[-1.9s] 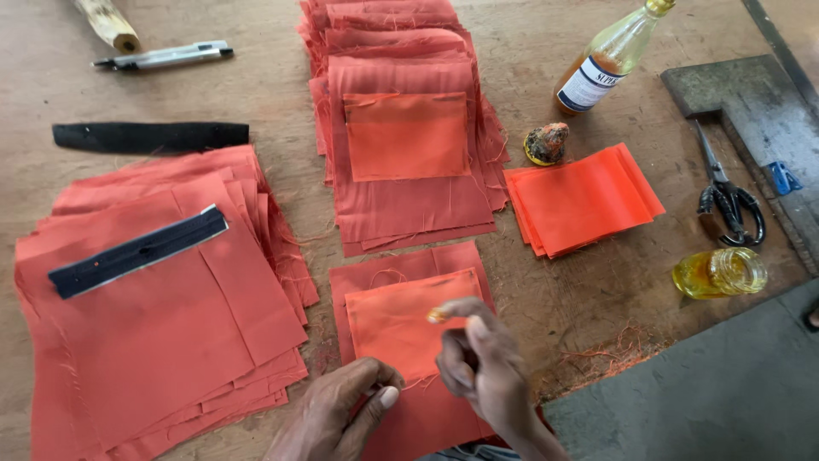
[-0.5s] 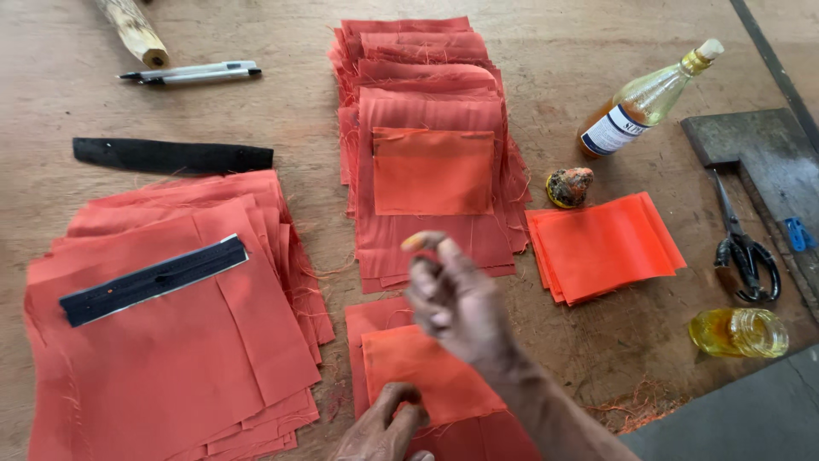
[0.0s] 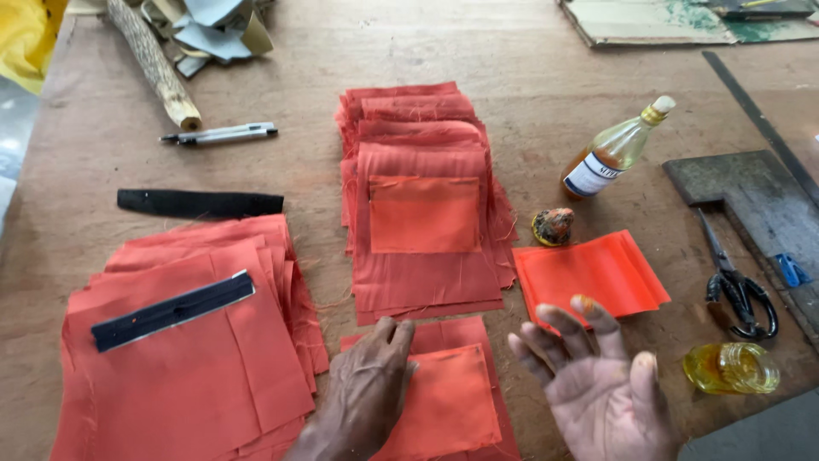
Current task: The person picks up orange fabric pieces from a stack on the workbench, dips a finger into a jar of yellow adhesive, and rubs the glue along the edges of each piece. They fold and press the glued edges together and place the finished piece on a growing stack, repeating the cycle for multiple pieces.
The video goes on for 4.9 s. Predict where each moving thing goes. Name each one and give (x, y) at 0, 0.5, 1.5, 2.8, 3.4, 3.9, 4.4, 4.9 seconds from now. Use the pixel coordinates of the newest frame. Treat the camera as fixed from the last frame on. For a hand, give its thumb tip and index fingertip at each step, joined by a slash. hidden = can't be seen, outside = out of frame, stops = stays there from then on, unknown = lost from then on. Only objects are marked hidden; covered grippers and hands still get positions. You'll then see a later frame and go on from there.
red fabric panel with orange pocket: (435, 397) (435, 397) (404, 427) (425, 231) (458, 225) (425, 232) stops
left hand: (412, 368)/(406, 330) (420, 378)/(412, 345) (391, 371)/(375, 357) (413, 167)/(417, 129) (445, 179)/(439, 178) (427, 163)/(419, 166) (425, 144)/(425, 136) (495, 252)/(491, 212)
right hand: (651, 356)/(579, 304) (684, 390)/(608, 339) (522, 374)/(517, 336) (632, 381)/(580, 331) (657, 393)/(586, 323) (486, 298)/(514, 240) (471, 294)/(486, 239) (614, 301)/(579, 243)

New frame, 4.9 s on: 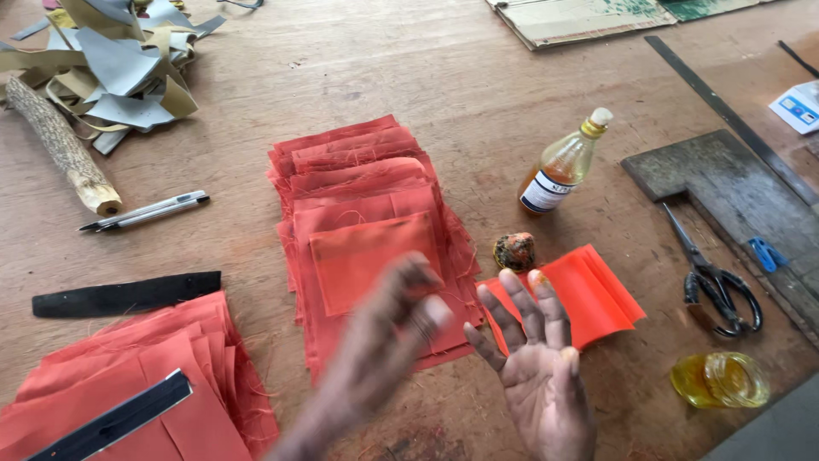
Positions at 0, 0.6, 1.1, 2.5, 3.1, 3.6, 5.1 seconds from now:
small glass jar of yellow adhesive: (719, 382) (719, 382) (719, 382) (621, 426) (603, 425) stops
labelled glass glue bottle: (559, 170) (559, 170) (559, 170) (559, 170) (559, 170) (559, 170) (528, 376)
small whitish bottle stopper: (600, 117) (600, 117) (600, 117) (600, 117) (600, 117) (600, 117) outside
left hand: (443, 311)/(436, 264) (544, 388)/(553, 384) (609, 379)/(619, 426) (647, 460)/(655, 438) (612, 432)/(600, 431) (574, 201)/(537, 120) (529, 396)/(598, 361)
right hand: (575, 354)/(537, 279) outside/(627, 349) outside/(669, 408) outside/(723, 410) outside/(722, 383) (645, 364)/(684, 295) outside

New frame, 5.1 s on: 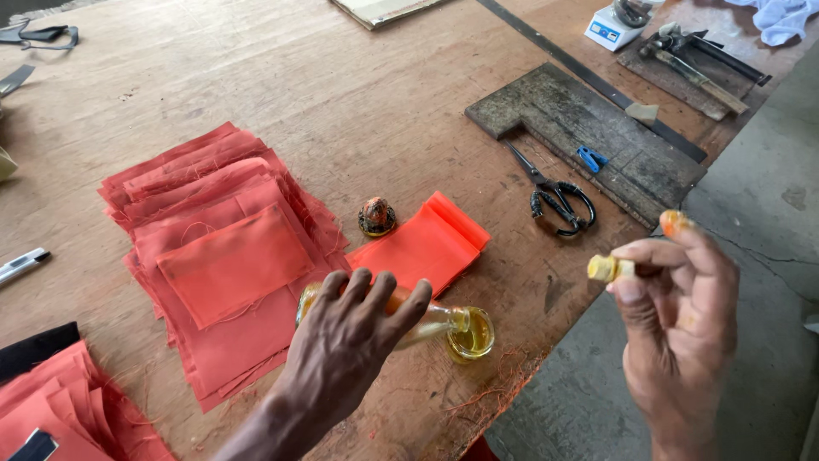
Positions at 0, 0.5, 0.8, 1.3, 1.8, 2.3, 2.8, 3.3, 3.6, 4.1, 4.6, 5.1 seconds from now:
labelled glass glue bottle: (377, 314) (386, 300) (391, 297) (394, 296) (393, 293) (393, 293) stops
small whitish bottle stopper: (610, 269) (529, 335) (518, 334) (507, 329) (504, 329) stops
left hand: (381, 331)/(422, 281) (406, 319)/(444, 278) (416, 318)/(448, 278) (419, 320)/(451, 278) (414, 317)/(449, 276) (418, 318)/(450, 276) (425, 316)/(456, 274) stops
right hand: (633, 286)/(667, 235) (543, 353)/(573, 303) (531, 349)/(556, 304) (521, 347)/(545, 298) (519, 345)/(542, 300) (518, 347)/(542, 301) (519, 344)/(542, 299) (517, 341)/(536, 297) stops

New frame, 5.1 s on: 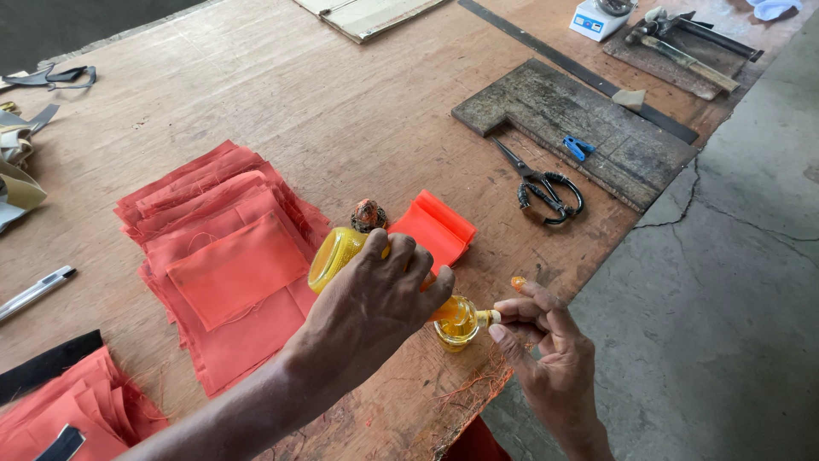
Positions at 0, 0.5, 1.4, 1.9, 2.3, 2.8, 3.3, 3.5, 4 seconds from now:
labelled glass glue bottle: (379, 279) (379, 279) (380, 276) (378, 277) (377, 277) (378, 284) (368, 281) (365, 277) (380, 244)
small whitish bottle stopper: (488, 318) (487, 317) (486, 311) (486, 313) (484, 312) (484, 311) (481, 304) (481, 298) (427, 192)
left hand: (401, 303)/(435, 262) (406, 301)/(437, 260) (404, 301)/(438, 259) (403, 303)/(438, 261) (403, 304)/(436, 258) (413, 302)/(443, 261) (396, 307)/(442, 251) (390, 299)/(439, 247) (395, 291)/(368, 192)
right hand: (498, 330)/(514, 286) (496, 329)/(513, 285) (493, 325)/(509, 284) (493, 325)/(509, 285) (491, 324)/(507, 283) (486, 321)/(498, 278) (483, 309)/(489, 268) (487, 301)/(492, 262) (556, 285)/(549, 238)

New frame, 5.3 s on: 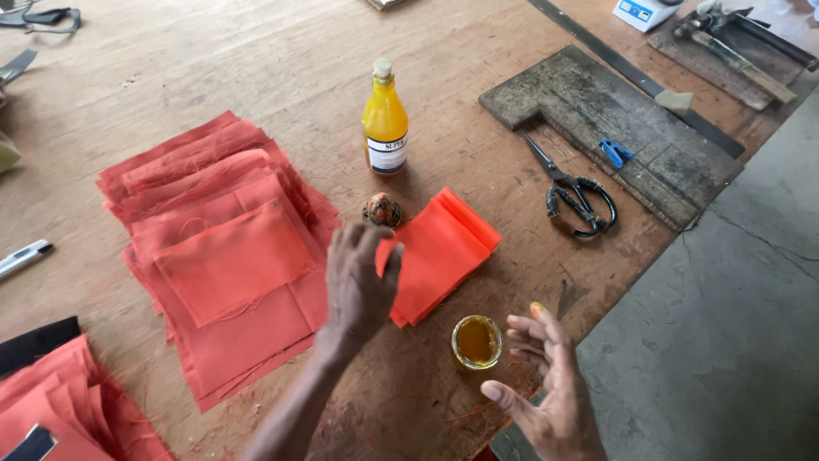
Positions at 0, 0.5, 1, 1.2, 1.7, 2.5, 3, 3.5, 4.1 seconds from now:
small glass jar of yellow adhesive: (476, 344) (486, 337) (504, 323) (507, 322) (512, 328) (513, 315) stops
orange fabric piece: (433, 252) (407, 264) (404, 273) (399, 289) (391, 271) (326, 270) (277, 305) (309, 313) (359, 340)
orange fabric piece: hidden hidden hidden (427, 235) (427, 235) (414, 294) (418, 260) (416, 253) (416, 253)
left hand: (398, 248)/(387, 235) (394, 274)/(388, 263) (392, 276)/(376, 238) (386, 279)/(382, 266) (383, 288)/(386, 273) (339, 269)/(341, 262) (314, 300)/(324, 282) (373, 321)/(366, 263) (393, 329)/(391, 300)
right hand: (491, 379)/(541, 305) (464, 356)/(524, 295) (479, 345)/(538, 289) (484, 344)/(541, 287) (487, 347)/(542, 283) (437, 364)/(458, 312) (444, 225)/(454, 188) (417, 228)/(429, 172) (513, 348)/(580, 260)

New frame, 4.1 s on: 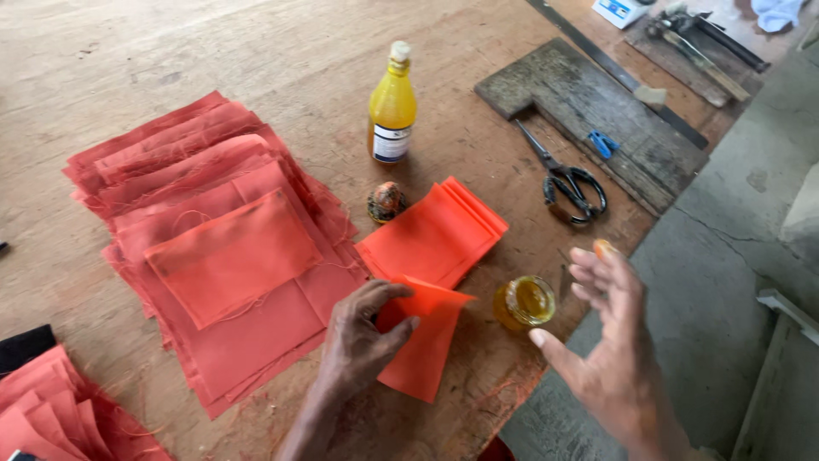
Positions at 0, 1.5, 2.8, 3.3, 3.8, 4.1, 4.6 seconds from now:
small glass jar of yellow adhesive: (525, 305) (525, 305) (525, 305) (530, 298) (558, 309) stops
orange fabric piece: (422, 336) (495, 386) (498, 390) (498, 391) (494, 384) stops
left hand: (413, 321)/(409, 291) (492, 394)/(487, 338) (479, 430)/(497, 347) (486, 424)/(497, 339) (486, 408)/(495, 333) stops
right hand: (536, 333)/(605, 248) (577, 399)/(586, 352) (566, 388)/(581, 339) (521, 324)/(557, 242) (569, 359)/(569, 284) (569, 361)/(559, 308) (584, 342)/(574, 301)

